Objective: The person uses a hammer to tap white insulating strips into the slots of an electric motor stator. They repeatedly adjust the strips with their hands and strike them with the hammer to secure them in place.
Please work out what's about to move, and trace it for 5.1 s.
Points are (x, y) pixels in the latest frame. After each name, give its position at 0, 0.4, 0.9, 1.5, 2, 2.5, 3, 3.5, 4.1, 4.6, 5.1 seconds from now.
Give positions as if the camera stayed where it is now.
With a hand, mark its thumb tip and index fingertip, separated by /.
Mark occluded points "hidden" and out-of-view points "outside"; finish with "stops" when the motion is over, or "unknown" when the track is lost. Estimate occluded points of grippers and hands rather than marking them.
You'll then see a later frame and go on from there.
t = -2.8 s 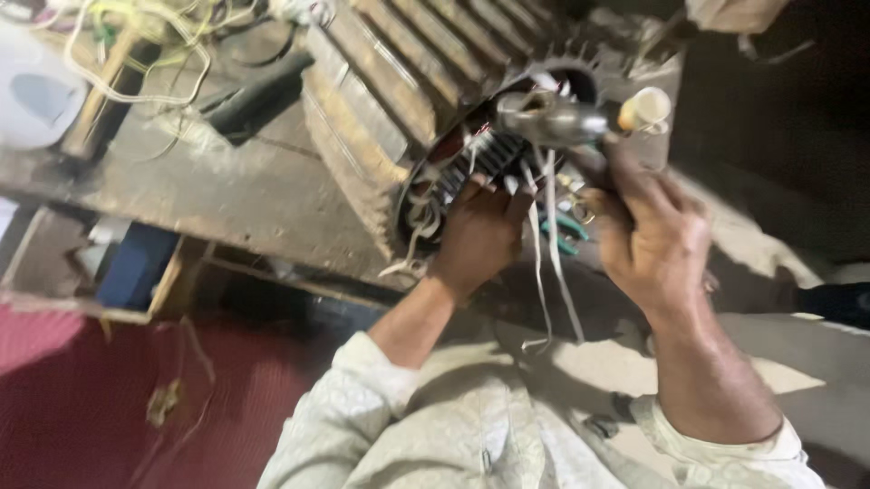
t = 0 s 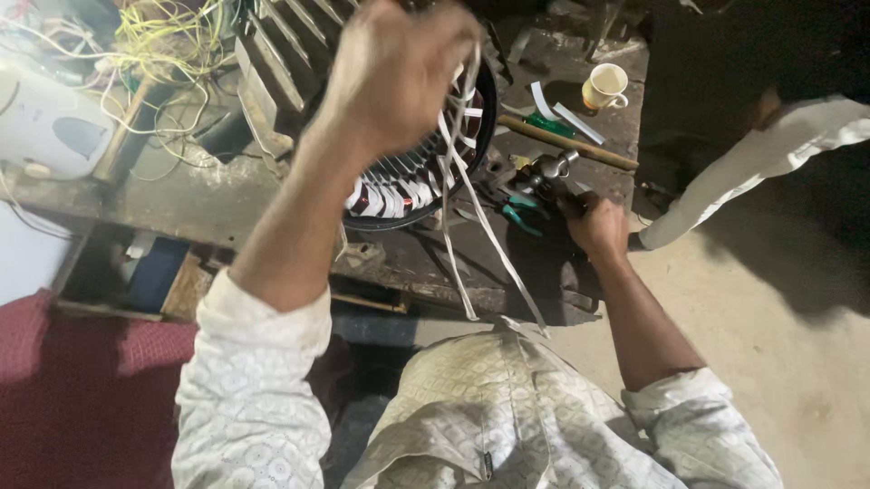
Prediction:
ball-peen hammer with dark handle: (571, 204) (572, 223) (572, 223) (572, 223) (572, 223) (572, 223) (572, 223) (572, 223) (567, 197) (494, 95) (470, 106)
long white insulating strip: hidden (439, 233) (414, 223) (416, 190) (533, 255) (480, 237) (441, 235) (491, 257) (511, 196) (513, 217) (507, 218)
right hand: (563, 202)/(578, 197) (453, 125)/(461, 116) (437, 95)/(433, 90) (462, 71)/(457, 65) (619, 388)/(621, 375) (594, 302)/(599, 283) (418, 200)/(423, 205) (529, 333)/(528, 342) (549, 196)/(566, 186) (502, 117)/(508, 56) (491, 129)/(483, 72)

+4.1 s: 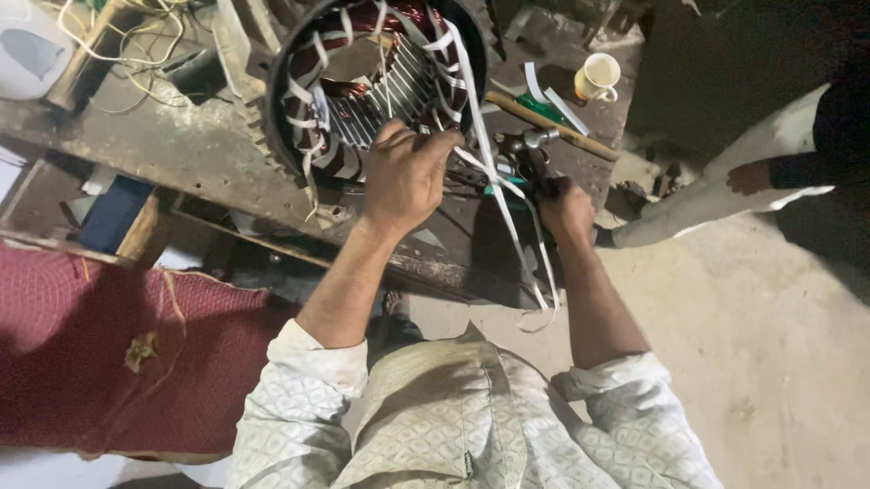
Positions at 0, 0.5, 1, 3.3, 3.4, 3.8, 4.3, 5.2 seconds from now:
ball-peen hammer with dark handle: (549, 190) (498, 75) (477, 84) (538, 208) (556, 214) (564, 189) (558, 212) (558, 212)
long white insulating strip: (496, 179) (495, 201) (489, 201) hidden (496, 118) (459, 184) (428, 164) (441, 190)
left hand: (449, 147)/(458, 141) (436, 165)/(451, 161) (437, 173)/(453, 156) unknown
right hand: (532, 186)/(551, 179) (500, 98)/(514, 35) (486, 108)/(487, 47) (534, 198)/(533, 190) (557, 186)/(556, 183) (537, 150)/(552, 145) (420, 68)/(422, 69) (462, 93)/(455, 90)

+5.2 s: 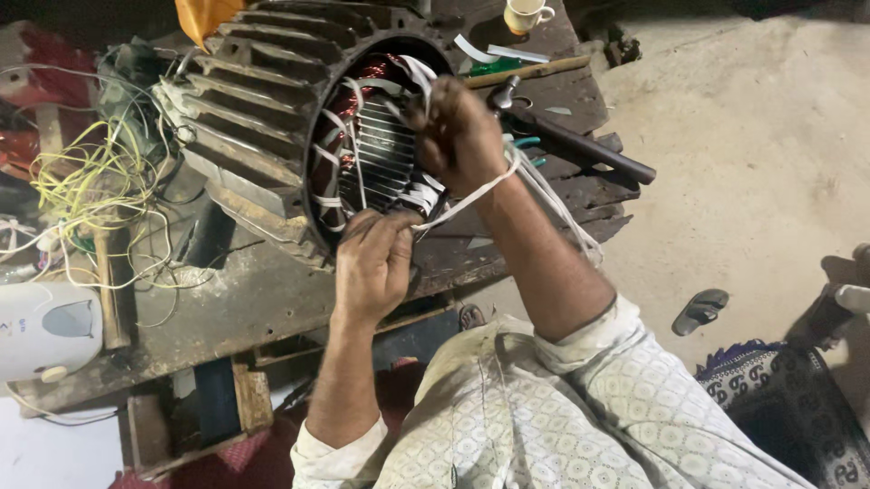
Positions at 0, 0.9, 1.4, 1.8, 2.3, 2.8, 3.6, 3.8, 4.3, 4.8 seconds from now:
ball-peen hammer with dark handle: (571, 143) (571, 143) (571, 143) (571, 143) (571, 143) (568, 143) (498, 85) (538, 55) (514, 76) (491, 130)
long white insulating strip: (476, 194) (508, 179) (509, 182) (457, 287) (545, 269) (495, 231) (442, 235) (439, 243) (440, 250) (434, 255)
left hand: (406, 226)/(415, 219) (413, 164)/(406, 159) (439, 217)/(411, 173) (441, 147)/(413, 69) (387, 122)/(355, 55) (398, 226)/(391, 227) (431, 242)/(401, 246) (433, 245)/(408, 254) (434, 254)/(410, 256) (437, 256)/(409, 265)
right hand: (433, 102)/(426, 104) (705, 195)/(706, 190) (393, 161)/(391, 140) (473, 294)/(465, 289) (644, 350)/(627, 348) (569, 155)/(571, 142) (510, 100)/(504, 52) (528, 69)/(521, 22) (502, 85)/(486, 35) (494, 144)/(497, 139)

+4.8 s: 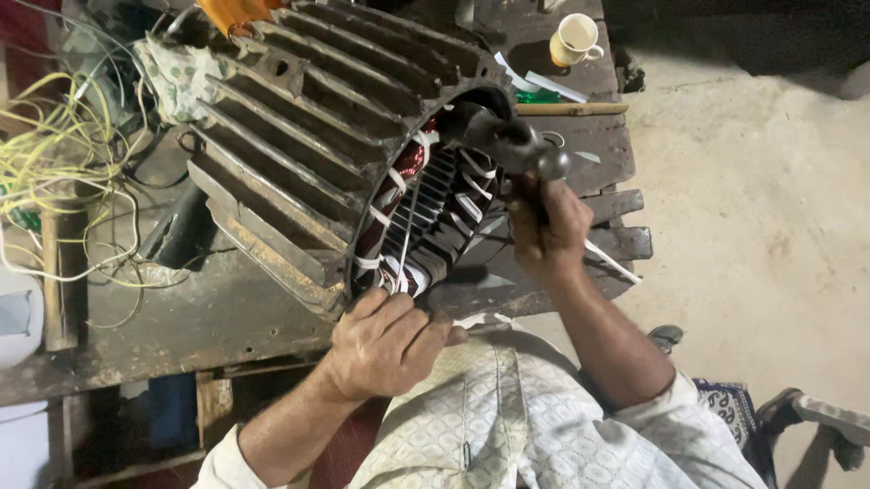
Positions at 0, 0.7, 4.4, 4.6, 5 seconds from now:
ball-peen hammer with dark handle: (533, 183) (553, 174) (605, 189) (593, 178) (605, 191)
long white insulating strip: (462, 322) (469, 322) (635, 196) (585, 247) (505, 256)
left hand: (466, 326)/(432, 328) (460, 330)/(429, 327) (621, 123)/(599, 134) (527, 262)/(511, 269) (495, 268)/(486, 266)
right hand: (530, 195)/(536, 192) (543, 184)/(538, 160) (563, 172)/(569, 161) (549, 158)/(556, 147) (461, 282)/(459, 273)

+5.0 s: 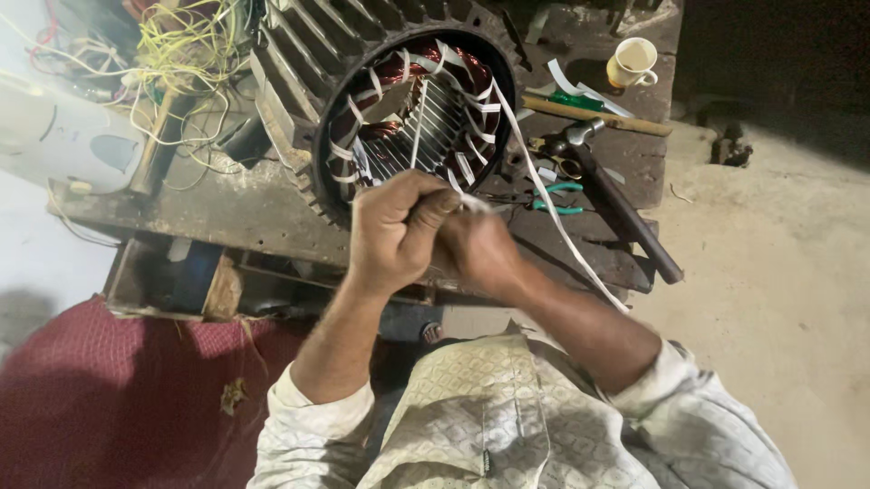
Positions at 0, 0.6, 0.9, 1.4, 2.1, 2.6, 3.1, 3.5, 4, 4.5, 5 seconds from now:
ball-peen hammer with dark handle: (620, 206) (620, 206) (620, 206) (620, 206) (620, 206) (620, 206) (620, 206) (620, 206) (625, 215) (622, 156) (565, 115)
long white insulating strip: (473, 204) (488, 213) (500, 224) (492, 258) (533, 285) (469, 169) (498, 309) (546, 346) (541, 250) (534, 224) (530, 234)
left hand: (449, 197)/(447, 200) (448, 221)/(442, 220) (433, 221)/(427, 220) (432, 214)/(420, 211) (486, 174)/(472, 185) (478, 204)/(467, 204) (498, 130)/(489, 48) (484, 206)/(491, 185) (506, 201)/(511, 197) (506, 189)/(525, 178) (511, 196)/(527, 184)
right hand: (433, 221)/(435, 214) (477, 104)/(487, 98) (488, 138)/(500, 124) (487, 256)/(504, 216) (573, 400)/(589, 373) (465, 186)/(481, 155) (542, 455)/(547, 456) outside (623, 246)/(641, 233) (616, 160)/(620, 151) (560, 123)/(569, 72)

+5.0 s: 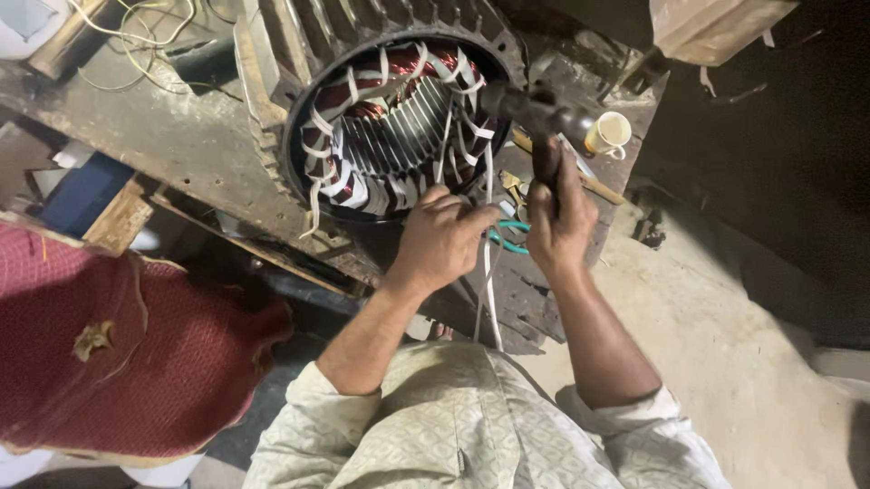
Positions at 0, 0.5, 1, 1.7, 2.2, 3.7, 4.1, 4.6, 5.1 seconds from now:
ball-peen hammer with dark handle: (548, 163) (553, 133) (594, 129) (573, 178) (561, 152) (618, 124) (590, 97) (550, 104) (539, 121)
long white insulating strip: (484, 265) (488, 274) (497, 285) (514, 271) (516, 263) (519, 266) (512, 267) stops
left hand: (477, 222)/(496, 217) (480, 235)/(499, 224) (506, 213)/(524, 203) (510, 208)/(519, 206) (507, 213)/(523, 207) (510, 218)/(528, 200) (509, 201)/(519, 189) (500, 195)/(509, 189) (489, 201)/(504, 186)
right hand: (543, 170)/(566, 127) (556, 162)/(572, 119) (544, 162)/(531, 131) (516, 186)/(474, 157) (501, 144)/(472, 119) (569, 110)/(572, 88) (571, 99)/(567, 63) (509, 121)/(505, 83) (529, 132)/(538, 98)

